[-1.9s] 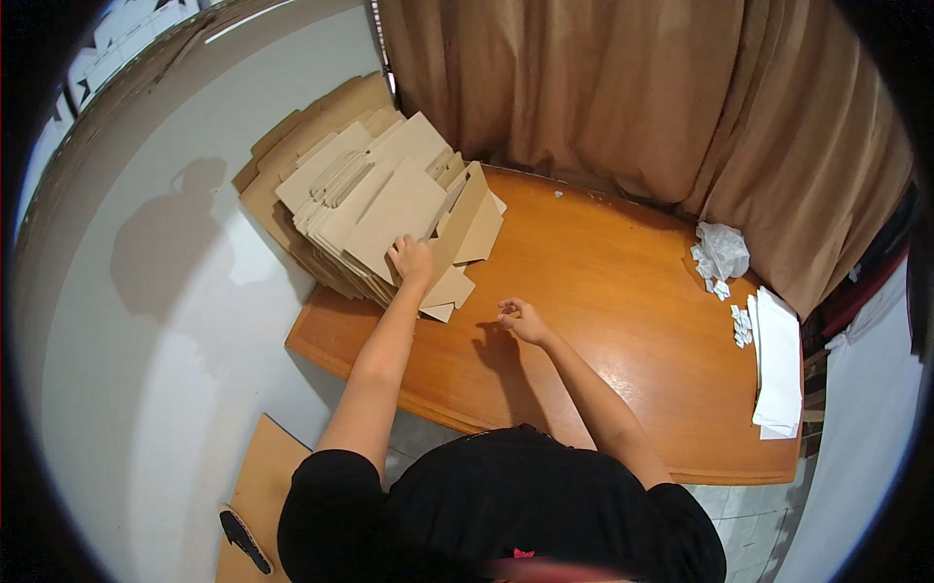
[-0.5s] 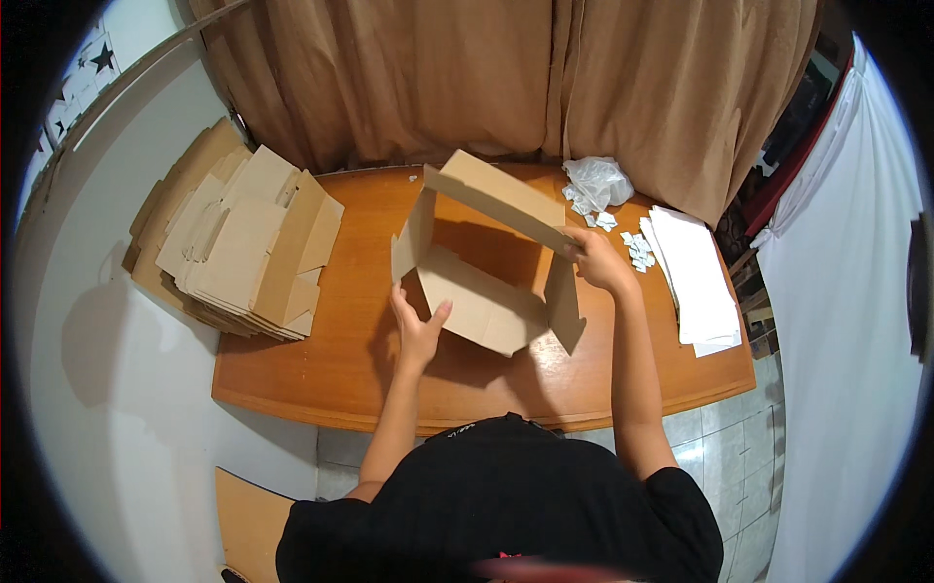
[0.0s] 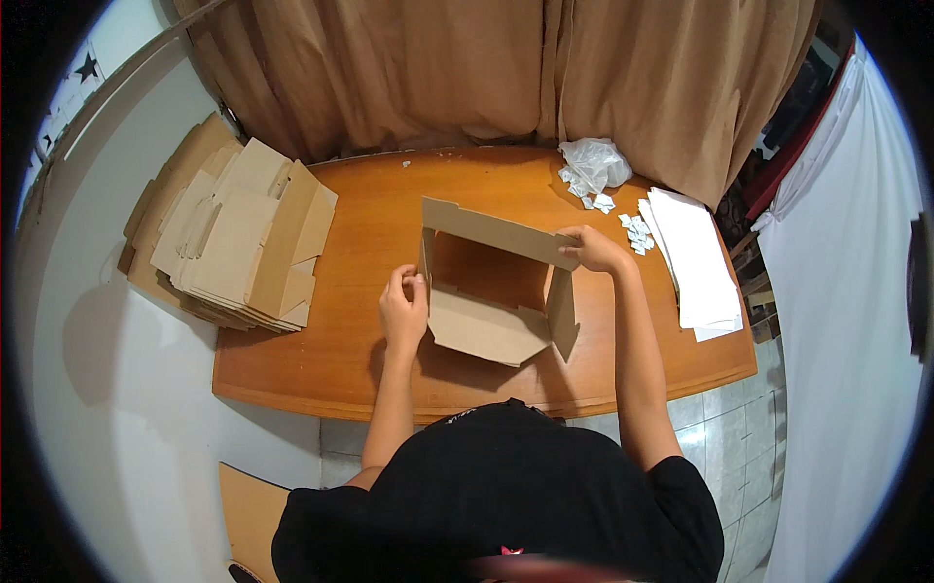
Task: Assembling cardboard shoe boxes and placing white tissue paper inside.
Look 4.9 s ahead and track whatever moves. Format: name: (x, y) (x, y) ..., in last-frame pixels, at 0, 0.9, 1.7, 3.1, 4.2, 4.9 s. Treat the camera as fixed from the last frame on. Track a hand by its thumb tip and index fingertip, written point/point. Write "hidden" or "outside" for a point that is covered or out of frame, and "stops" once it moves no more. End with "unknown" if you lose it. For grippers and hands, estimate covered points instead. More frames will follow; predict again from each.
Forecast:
brown cardboard shoe box: (496, 284) (494, 295) (492, 307) (489, 309) (489, 306) (490, 300)
left hand: (426, 281)/(412, 267) (415, 301)/(405, 275) (454, 329)/(409, 287) (479, 352)/(458, 300) (486, 365)/(473, 328) (462, 309)/(437, 278)
right hand: (562, 251)/(553, 239) (551, 280)/(561, 269) (556, 305)/(563, 275) (529, 310)/(551, 268) (521, 305)/(548, 265) (530, 290)/(548, 264)

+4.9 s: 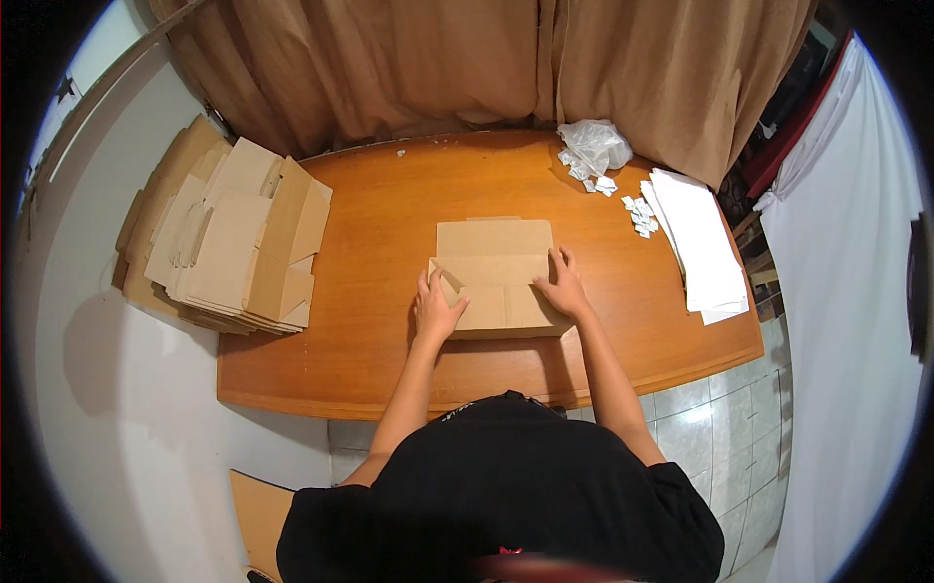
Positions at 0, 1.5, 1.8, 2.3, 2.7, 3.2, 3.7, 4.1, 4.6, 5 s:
brown cardboard shoe box: (496, 289) (484, 225) (514, 255) (523, 269) (597, 250) (659, 249) stops
white tissue paper sheet: (700, 240) (700, 240) (700, 240) (700, 240) (700, 240) (700, 240) (702, 239) (673, 223) (619, 259) (605, 265)
left hand: (468, 299)/(441, 268) (506, 304)/(516, 267) (533, 342)/(546, 316) (458, 285)/(449, 262) (511, 314)/(507, 291) (575, 319)/(575, 297) (569, 312)/(567, 296) (566, 321)/(558, 318) (551, 261)/(554, 269) (557, 287)/(546, 275)
right hand: (537, 277)/(554, 249) (564, 259)/(561, 252) (564, 277)/(566, 279) (575, 291)/(586, 290) (646, 280)/(643, 283) (684, 299)/(700, 290) (693, 285)/(696, 289) (642, 233)/(651, 231) (569, 290)/(573, 285) (629, 274)/(638, 265)

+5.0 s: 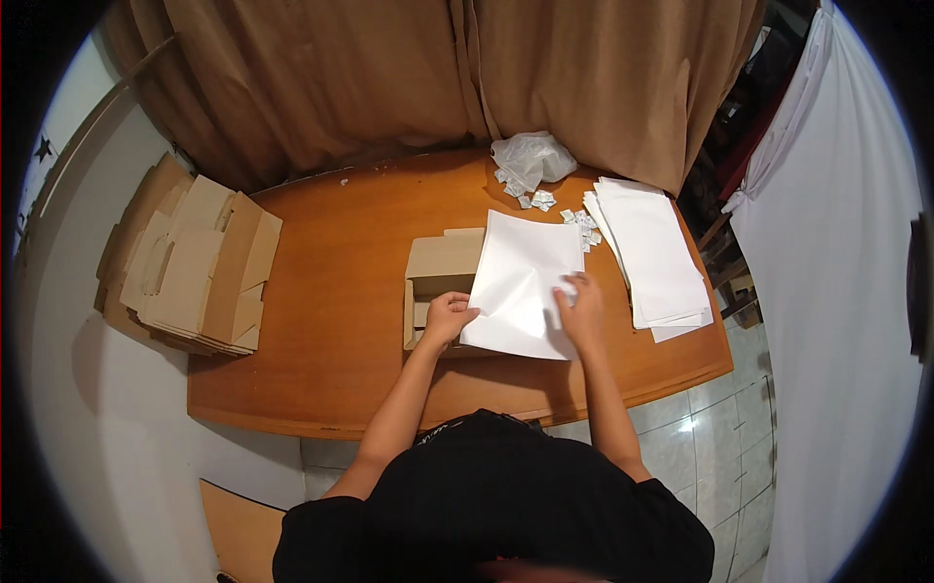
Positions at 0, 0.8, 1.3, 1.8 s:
white tissue paper sheet: (522, 286) (514, 285) (487, 288) (480, 291)
creased white tissue paper sheet: hidden (567, 277) (636, 269) (606, 274)
left hand: (479, 310)/(470, 299) (467, 300)/(456, 312) (439, 313)/(428, 304) (436, 318)/(429, 305)
right hand: (555, 294)/(567, 284) (588, 287)/(592, 289) (668, 288)/(674, 293) (549, 284)/(560, 262)

